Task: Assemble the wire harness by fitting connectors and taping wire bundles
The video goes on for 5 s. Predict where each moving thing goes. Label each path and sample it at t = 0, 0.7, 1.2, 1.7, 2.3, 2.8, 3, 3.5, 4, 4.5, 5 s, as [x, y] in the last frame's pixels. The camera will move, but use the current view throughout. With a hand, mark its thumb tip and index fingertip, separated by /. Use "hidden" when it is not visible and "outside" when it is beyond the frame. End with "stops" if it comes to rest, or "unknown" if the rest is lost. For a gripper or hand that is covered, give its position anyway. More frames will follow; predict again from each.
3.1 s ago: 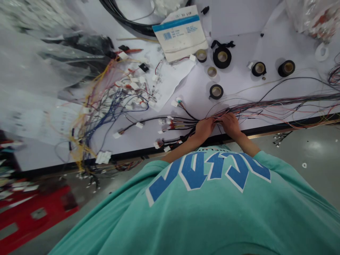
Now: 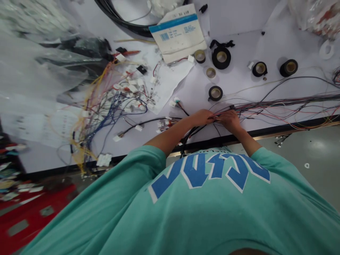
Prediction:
wire harness with connectors: [216, 116] [219, 115] [219, 117] [216, 117] [215, 118] [207, 119] [211, 119] [210, 120] [201, 126] [184, 130] [184, 130]
left hand: [213, 121]/[212, 124] [215, 122]/[215, 122] [214, 126]/[211, 123] [209, 122]/[207, 121] [188, 101]/[190, 103] [192, 103]/[192, 103] [177, 101]/[176, 104] [142, 106]/[146, 111] [145, 114]/[134, 106] [155, 116]/[161, 110] [158, 118]/[163, 114]
right hand: [216, 120]/[215, 120] [218, 119]/[215, 120] [218, 119]/[216, 121] [219, 119]/[217, 121] [222, 118]/[219, 120] [209, 109]/[211, 115] [227, 98]/[227, 106] [241, 93]/[237, 101] [189, 93]/[188, 94] [174, 120]/[174, 121] [187, 117]/[187, 123]

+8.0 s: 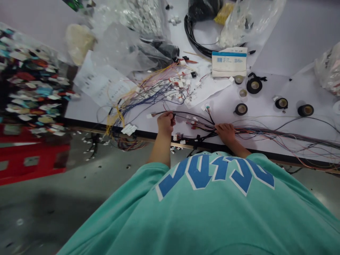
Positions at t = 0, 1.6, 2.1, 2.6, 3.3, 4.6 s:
wire harness with connectors: [219, 128] [217, 129] [220, 129] [226, 128] stops
black tape roll: [241, 109] [241, 109] [241, 109] [241, 109] [227, 117] [227, 116]
left hand: [173, 115]/[172, 112] [194, 101]/[192, 94] [216, 115]/[217, 120] [222, 119]/[220, 120] [220, 113]/[218, 111] [225, 114]/[221, 117]
right hand: [216, 131]/[214, 127] [204, 116]/[200, 121] [219, 117]/[217, 118] [231, 106]/[227, 106] [229, 119]/[225, 119] [224, 119]/[224, 111]

